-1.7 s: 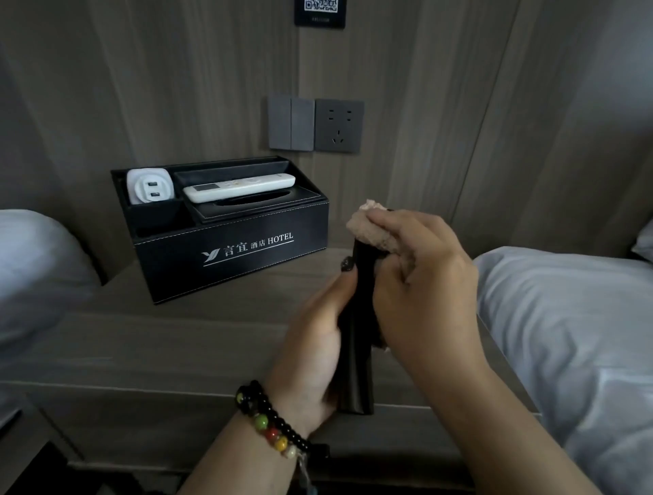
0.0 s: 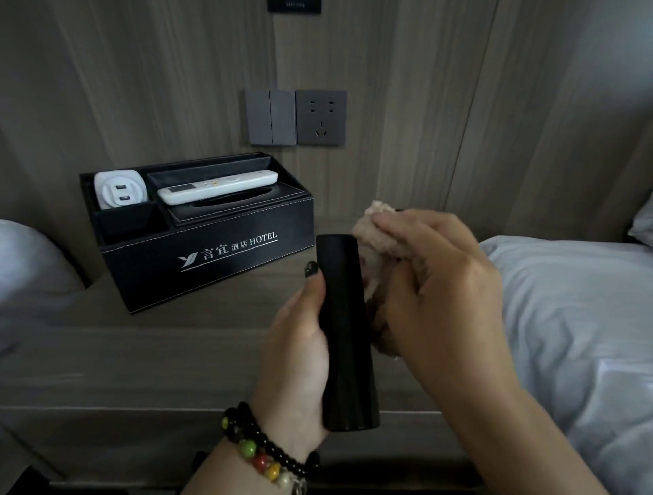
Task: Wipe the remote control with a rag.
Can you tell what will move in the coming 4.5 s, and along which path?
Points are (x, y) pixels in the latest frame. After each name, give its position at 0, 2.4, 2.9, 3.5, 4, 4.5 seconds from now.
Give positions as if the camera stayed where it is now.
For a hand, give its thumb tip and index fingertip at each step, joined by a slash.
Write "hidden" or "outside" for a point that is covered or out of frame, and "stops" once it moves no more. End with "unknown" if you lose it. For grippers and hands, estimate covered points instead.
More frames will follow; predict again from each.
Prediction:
slim black remote control: (345, 329) hidden (223, 260) (283, 286) (341, 311) (342, 318)
beige rag: (377, 245) (358, 232) (243, 312) (312, 290) (346, 255) (339, 255)
right hand: (405, 256)/(375, 217) (393, 251)/(353, 209) (293, 340)/(243, 299) (347, 299)/(300, 265) (386, 272)/(342, 239) (380, 279)/(337, 238)

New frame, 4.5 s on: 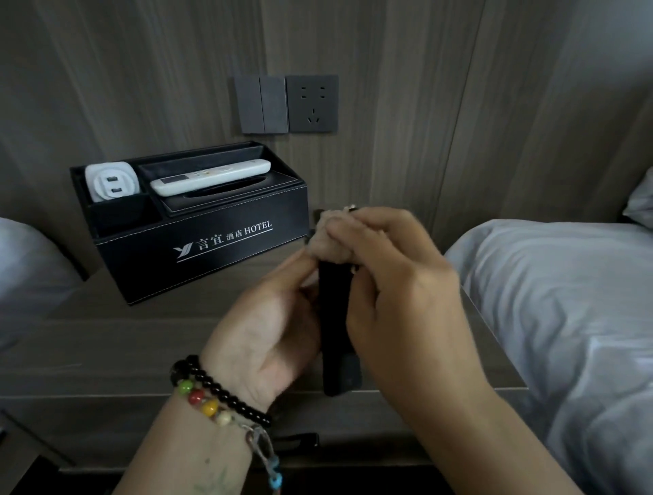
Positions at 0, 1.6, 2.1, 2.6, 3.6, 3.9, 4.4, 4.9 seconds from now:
slim black remote control: (336, 301) (251, 261) (258, 260) (292, 280) (358, 247) (360, 235) (363, 214) (357, 231)
beige rag: (331, 239) (266, 277) (272, 288) (405, 287) (453, 295) (460, 292) (462, 294) (414, 297)
wide black remote control with white logo: (392, 236) (392, 236) (392, 236) (392, 236) (392, 236) (404, 230) (389, 224) (384, 227)
left hand: (333, 244)/(362, 232) (199, 244)/(235, 237) (214, 226)/(242, 227) (282, 247)/(305, 233) (367, 226)/(349, 232) (416, 238)/(399, 211) (416, 229)/(384, 224) (364, 197)/(352, 165)
right hand: (371, 260)/(328, 222) (306, 293)/(260, 257) (305, 300)/(267, 271) (435, 260)/(404, 223) (479, 274)/(460, 237) (489, 270)/(468, 232) (486, 273)/(466, 235) (419, 290)/(406, 248)

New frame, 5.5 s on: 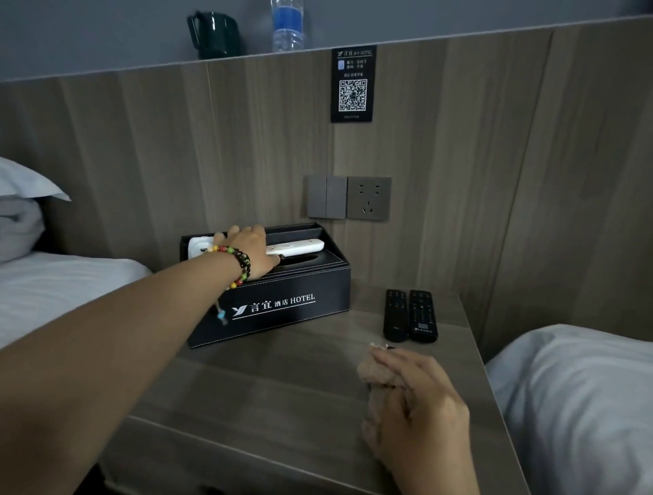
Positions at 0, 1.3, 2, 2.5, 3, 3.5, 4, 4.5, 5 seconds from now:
beige rag: (377, 393) (309, 385) (273, 408) (255, 410) (325, 375) (388, 370) (358, 418) (253, 416) (305, 379)
white remote control: (281, 249) (239, 326) (240, 344) (271, 342) (309, 385) (320, 415) (294, 407) (245, 355) (299, 393)
left hand: (279, 254)/(262, 238) (247, 349)/(283, 318) (228, 331)/(277, 330) (264, 340)/(294, 374) (296, 376)/(324, 351) (299, 455)/(344, 390) (310, 396)/(321, 394) (227, 333)/(277, 325) (283, 367)/(332, 361)
right hand: (391, 395)/(372, 356) (310, 402)/(304, 363) (294, 415)/(277, 384) (272, 432)/(243, 400) (351, 394)/(334, 356) (416, 379)/(399, 333) (381, 398)/(357, 349) (282, 433)/(251, 404) (328, 396)/(314, 368)

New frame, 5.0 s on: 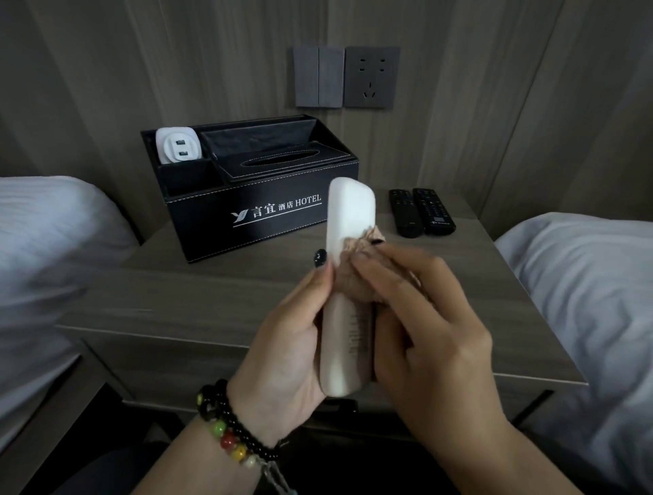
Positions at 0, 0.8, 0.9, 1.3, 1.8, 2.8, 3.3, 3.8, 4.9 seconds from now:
beige rag: (360, 268) (428, 236) (432, 232) (437, 234) (407, 278) (316, 294) (369, 248) (412, 226) (268, 331)
white remote control: (348, 286) (416, 332) (438, 350) (441, 358) (338, 312) (307, 300) (358, 314) (383, 331) (217, 268)
left hand: (334, 258)/(380, 250) (413, 313)/(445, 295) (405, 314)/(438, 286) (430, 337)/(422, 260) (330, 258)/(367, 258) (286, 231)/(344, 236) (360, 253)/(386, 256) (378, 258)/(421, 267) (186, 224)/(221, 214)
right hand: (392, 281)/(367, 256) (474, 253)/(441, 217) (478, 251)/(446, 215) (477, 261)/(453, 216) (445, 275)/(427, 224) (349, 315)/(317, 286) (410, 258)/(380, 231) (444, 231)/(412, 203) (301, 362)/(251, 329)

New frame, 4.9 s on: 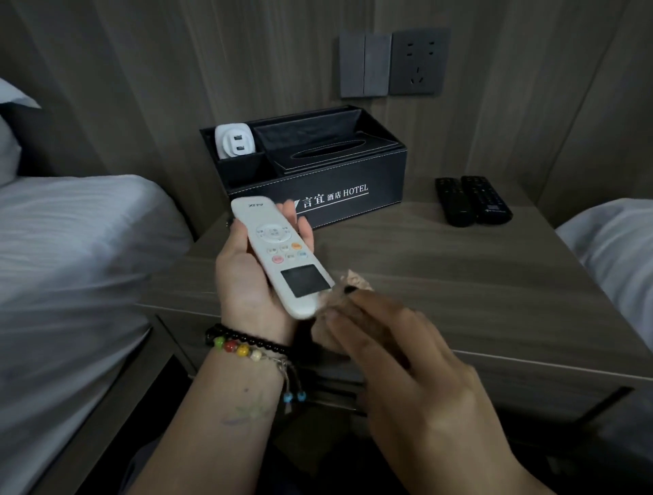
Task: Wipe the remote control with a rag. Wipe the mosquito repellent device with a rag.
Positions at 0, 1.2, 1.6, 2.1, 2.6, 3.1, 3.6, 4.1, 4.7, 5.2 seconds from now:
beige rag: (339, 311) (522, 284) (527, 281) (527, 286) (535, 280) (528, 289) (461, 302) (457, 303) (462, 303) (463, 301)
white remote control: (281, 254) (423, 202) (421, 180) (426, 196) stops
white plug-in mosquito repellent device: (235, 140) (235, 140) (235, 140) (235, 140) (235, 140) (235, 140) (235, 140) (235, 135) (316, 123) (369, 221)
left hand: (249, 214)/(280, 204) (443, 216)/(401, 203) (441, 184)/(416, 180) (442, 205)/(418, 198) (469, 214)/(462, 184) (468, 188)/(459, 153) (250, 153)/(208, 126) (256, 139)/(220, 133) (286, 102)/(313, 108) (372, 217)/(386, 213)
right hand: (375, 340)/(320, 310) (562, 249)/(550, 199) (554, 234)/(548, 212) (557, 246)/(550, 211) (565, 228)/(559, 206) (545, 229)/(542, 212) (472, 265)/(461, 233) (469, 265)/(458, 234) (472, 267)/(457, 232) (478, 266)/(466, 228)

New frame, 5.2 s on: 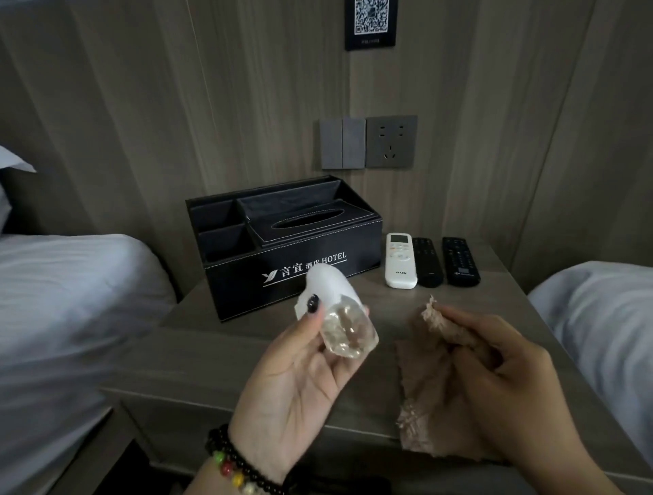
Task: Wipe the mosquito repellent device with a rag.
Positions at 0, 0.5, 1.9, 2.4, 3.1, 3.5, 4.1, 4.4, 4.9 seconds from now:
beige rag: (437, 386) (433, 362) (372, 350) (418, 386) (444, 370) (411, 334) (446, 392) (450, 378) (393, 368)
white plug-in mosquito repellent device: (335, 308) (393, 334) (354, 301) (377, 320) (397, 351) (373, 339) (407, 339) (408, 338) (357, 313)
left hand: (335, 310)/(355, 295) (402, 357)/(397, 317) (340, 306)/(377, 297) (376, 358)/(376, 304) (408, 398)/(393, 315) (410, 367)/(371, 293) (377, 335)/(389, 322) (412, 361)/(396, 301) (367, 330)/(369, 295)
right hand: (451, 345)/(433, 311) (459, 337)/(438, 294) (403, 384)/(367, 344) (452, 363)/(426, 310) (468, 346)/(440, 303) (438, 368)/(404, 326) (466, 359)/(449, 302) (470, 366)/(448, 310) (436, 375)/(400, 337)

